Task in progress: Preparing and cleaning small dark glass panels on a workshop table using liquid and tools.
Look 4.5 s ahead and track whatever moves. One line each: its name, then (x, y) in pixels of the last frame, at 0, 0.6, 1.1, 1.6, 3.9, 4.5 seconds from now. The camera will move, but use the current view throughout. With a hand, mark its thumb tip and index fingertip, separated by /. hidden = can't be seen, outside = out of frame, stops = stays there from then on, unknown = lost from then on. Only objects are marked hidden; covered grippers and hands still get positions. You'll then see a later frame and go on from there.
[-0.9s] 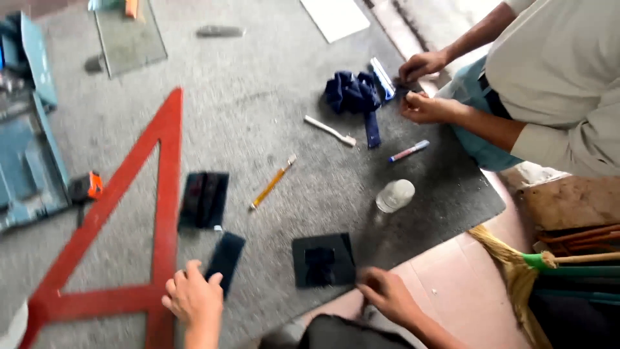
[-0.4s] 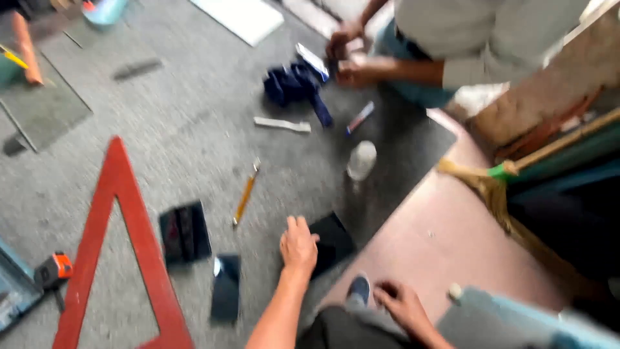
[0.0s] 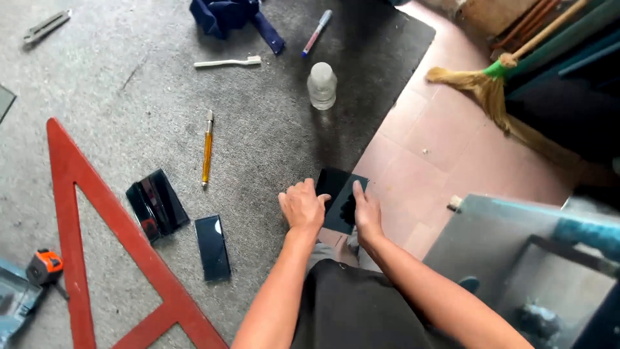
square dark glass panel: (338, 200) (339, 194) (341, 194) (342, 193) (320, 200) (317, 195)
left hand: (327, 196)/(311, 191) (333, 146)/(308, 128) (335, 144)/(315, 123) (331, 141)/(317, 122) unknown
right hand: (359, 186)/(356, 194) (362, 182)/(350, 203) (369, 188)/(354, 205) (367, 192)/(354, 209) (343, 202)/(345, 204) (329, 195)/(333, 191)

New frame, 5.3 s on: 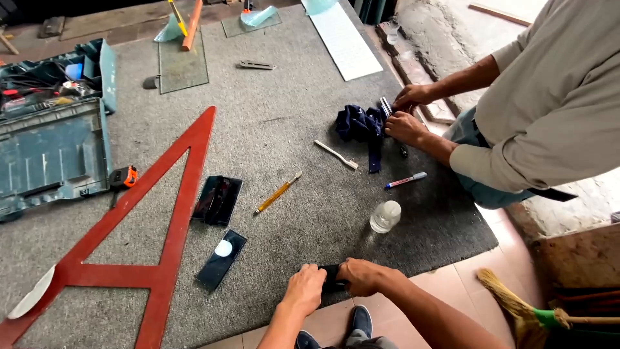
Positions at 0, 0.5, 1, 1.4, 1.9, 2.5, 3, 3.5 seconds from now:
square dark glass panel: (330, 276) (333, 275) (333, 277) (334, 276) (332, 270) (325, 256) (320, 254) (301, 245)
left hand: (309, 284)/(318, 285) (311, 275)/(317, 265) (317, 288)/(317, 266) (319, 292)/(318, 267) (320, 286)/(320, 262) (328, 277)/(309, 254) (318, 273)/(303, 269) (297, 251)/(291, 243)
right hand: (352, 287)/(343, 286) (346, 280)/(340, 258) (344, 290)/(343, 264) (345, 290)/(346, 269) (343, 277)/(343, 264) (330, 243)/(333, 241) (339, 226)/(329, 239) (317, 239)/(311, 231)

